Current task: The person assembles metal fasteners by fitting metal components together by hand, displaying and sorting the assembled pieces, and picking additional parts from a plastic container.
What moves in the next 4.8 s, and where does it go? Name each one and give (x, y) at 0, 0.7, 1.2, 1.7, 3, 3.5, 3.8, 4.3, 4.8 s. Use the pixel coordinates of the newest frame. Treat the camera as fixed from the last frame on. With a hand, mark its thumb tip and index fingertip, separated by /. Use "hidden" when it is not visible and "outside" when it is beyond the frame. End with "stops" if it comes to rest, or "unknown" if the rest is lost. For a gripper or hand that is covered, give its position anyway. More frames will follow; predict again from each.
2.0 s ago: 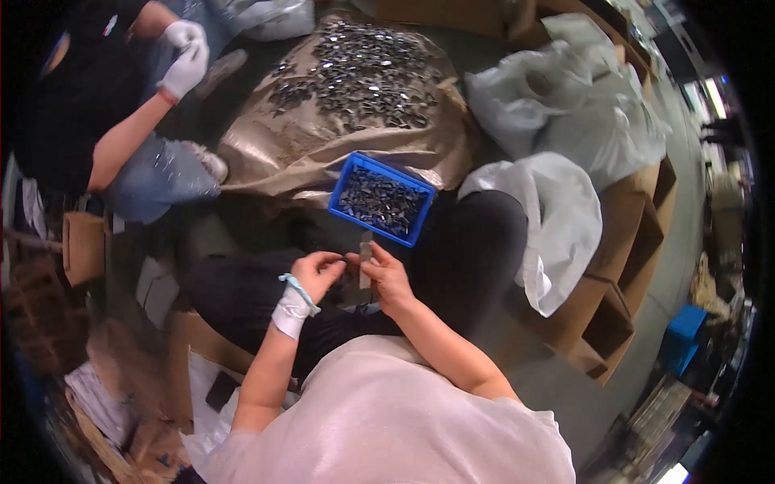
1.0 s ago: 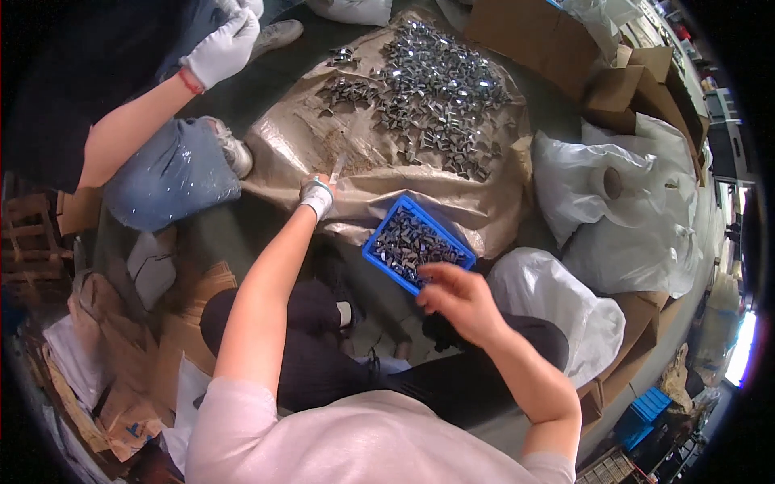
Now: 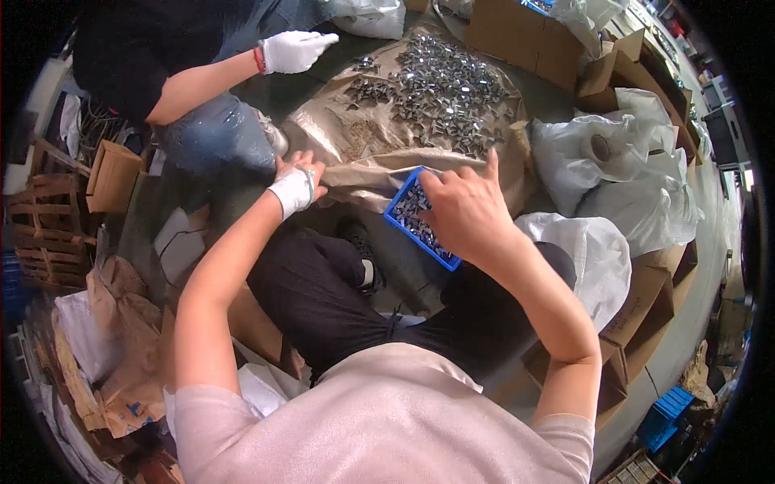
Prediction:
left hand: (320, 192)/(318, 171) (306, 188)/(292, 168) (316, 191)/(305, 180) stops
right hand: (437, 209)/(438, 186) (254, 344)/(204, 301) (255, 374)/(204, 330) (248, 420)/(189, 372) (290, 462)/(240, 399) outside/(219, 439) outside/(223, 469) outside (474, 236)/(471, 216)

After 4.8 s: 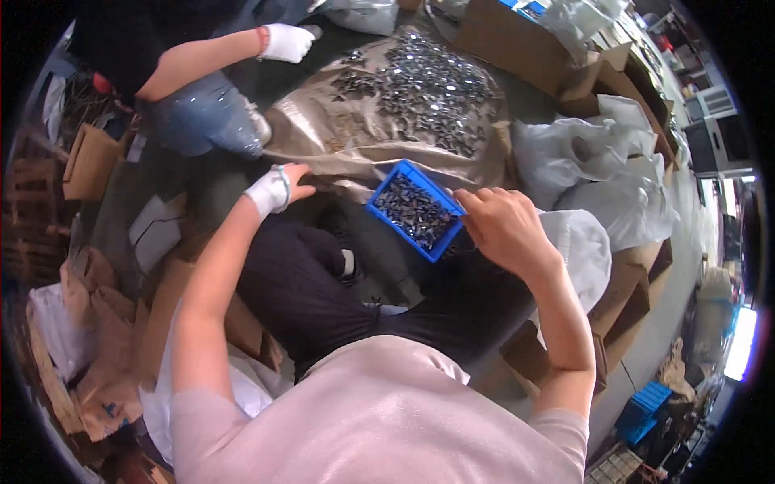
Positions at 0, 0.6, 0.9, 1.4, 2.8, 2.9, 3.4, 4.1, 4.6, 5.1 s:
handful of T-shaped metal fasteners: hidden hidden hidden hidden (461, 137) (436, 143) (388, 203) (407, 249) (405, 246) (364, 214)
left hand: (312, 191)/(310, 173) (397, 248)/(407, 228) (396, 248)/(406, 225) (410, 246)/(419, 225) (396, 204)/(393, 187) (388, 176)/(386, 174) (369, 200)/(390, 196) (408, 230)/(420, 240) (406, 230)/(415, 239) (364, 197)/(369, 196)
right hand: (471, 222)/(469, 204) (478, 166)/(480, 163) (449, 156)/(468, 142) (434, 133)/(445, 115) (474, 121)/(462, 126) (452, 124)/(442, 133) (368, 232)/(371, 217) (423, 131)/(425, 130) (422, 111)/(423, 109) (385, 194)/(384, 189)

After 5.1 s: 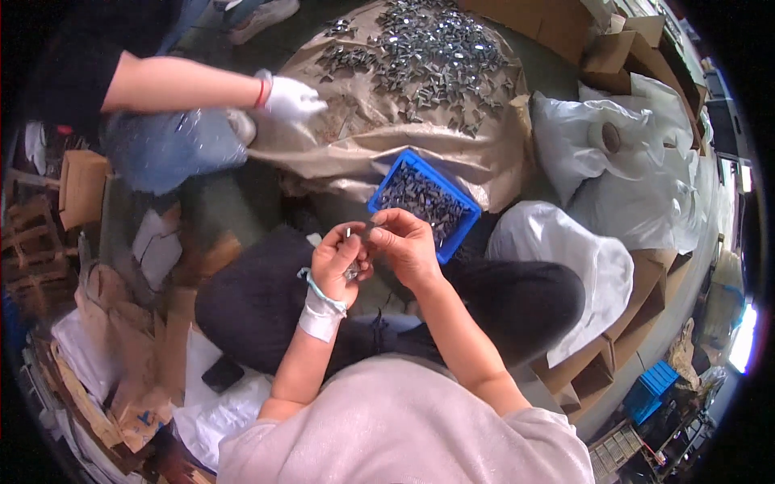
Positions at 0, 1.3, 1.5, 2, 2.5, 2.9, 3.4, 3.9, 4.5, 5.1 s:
handful of T-shaped metal fasteners: (354, 255) (344, 330) (350, 325) (356, 324) (353, 317) (348, 315) (347, 320) stops
left hand: (351, 237)/(358, 229) (333, 303)/(361, 288) (331, 309)/(364, 280) (325, 313)/(367, 274) (318, 308)/(365, 267) (308, 293)/(359, 265) (305, 299)/(357, 267) (302, 295)/(355, 265) (308, 299)/(364, 270) (301, 298)/(358, 270)
right hand: (377, 227)/(376, 218) (400, 292)/(399, 281) (417, 294)/(417, 281) (392, 304)/(392, 299) (364, 339)/(358, 332) (367, 355)/(360, 352) (375, 321)/(379, 313) (377, 324)/(382, 324) (378, 311)/(383, 303) (382, 327)/(387, 318)

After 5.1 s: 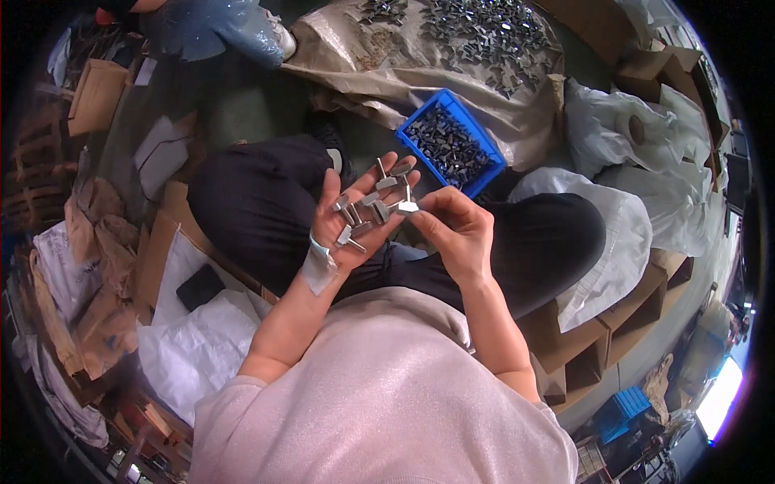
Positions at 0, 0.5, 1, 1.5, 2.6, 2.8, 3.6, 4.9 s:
handful of T-shaped metal fasteners: (372, 208) (375, 212) (370, 214) (368, 212) (368, 230) (368, 233) (369, 220) (367, 216)
left hand: (328, 165)/(394, 154) (332, 173)/(398, 162) (323, 178)/(389, 165) (322, 176)/(387, 164) (324, 189)/(388, 185) (328, 194)/(391, 195) (339, 191)/(389, 180) (311, 182)/(386, 176)
right hand: (413, 216)/(419, 207) (402, 214)/(410, 207) (405, 221)/(409, 208) (404, 232)/(405, 221) (414, 212)/(416, 202) (407, 211)/(405, 194) (416, 199)/(415, 184) (385, 245)/(376, 232)

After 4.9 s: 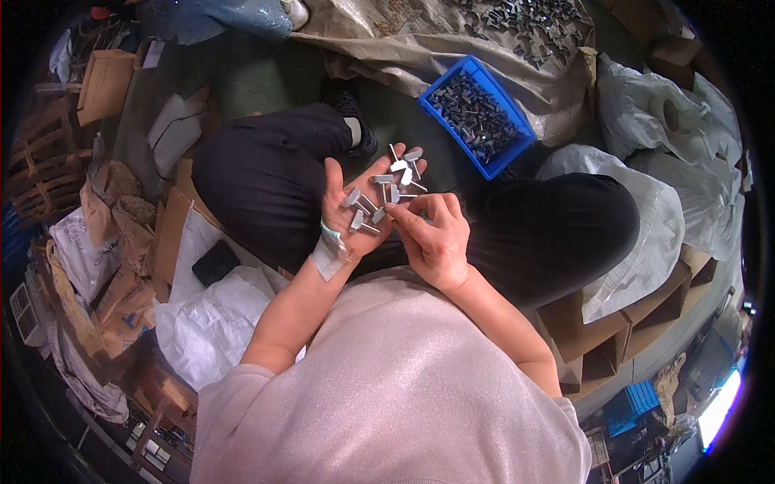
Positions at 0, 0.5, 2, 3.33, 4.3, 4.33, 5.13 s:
handful of T-shaped metal fasteners: (384, 191) (381, 191) (371, 103) (390, 173) (390, 184) stops
left hand: (321, 156)/(405, 147) (316, 157)/(397, 148) (320, 136)/(370, 101) (354, 169)/(337, 130) (373, 183)/(354, 135) (368, 180)/(353, 136) (340, 167)/(354, 142)
right hand: (403, 222)/(393, 209) (435, 195)/(431, 186) (356, 126)/(382, 95) (436, 130)/(364, 126) (439, 142)/(361, 146) stops

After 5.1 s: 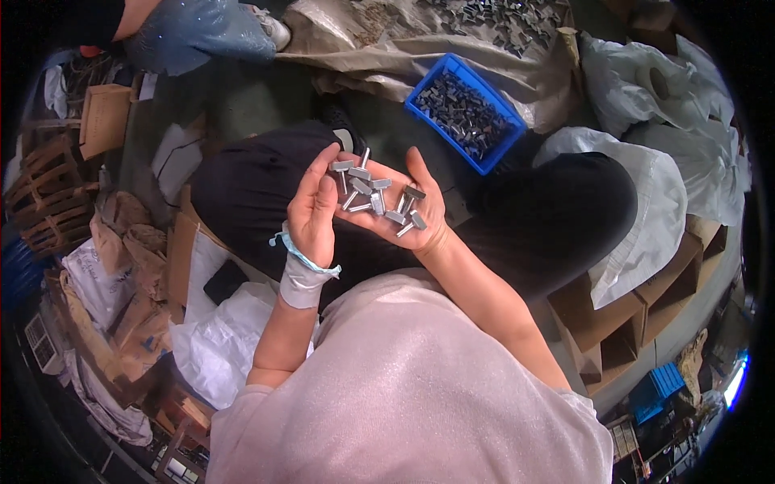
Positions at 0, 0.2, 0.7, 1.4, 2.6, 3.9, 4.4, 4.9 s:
handful of T-shaped metal fasteners: (377, 194) (374, 194) (376, 194) hidden (358, 171) (360, 181) (363, 182) (393, 199)
left hand: (323, 177)/(336, 152) (318, 179)/(333, 154) (315, 178)/(335, 150) (316, 178)/(337, 152) (295, 150)/(365, 122) (287, 158)/(370, 134) (327, 154)/(365, 153) (416, 184)/(418, 174)

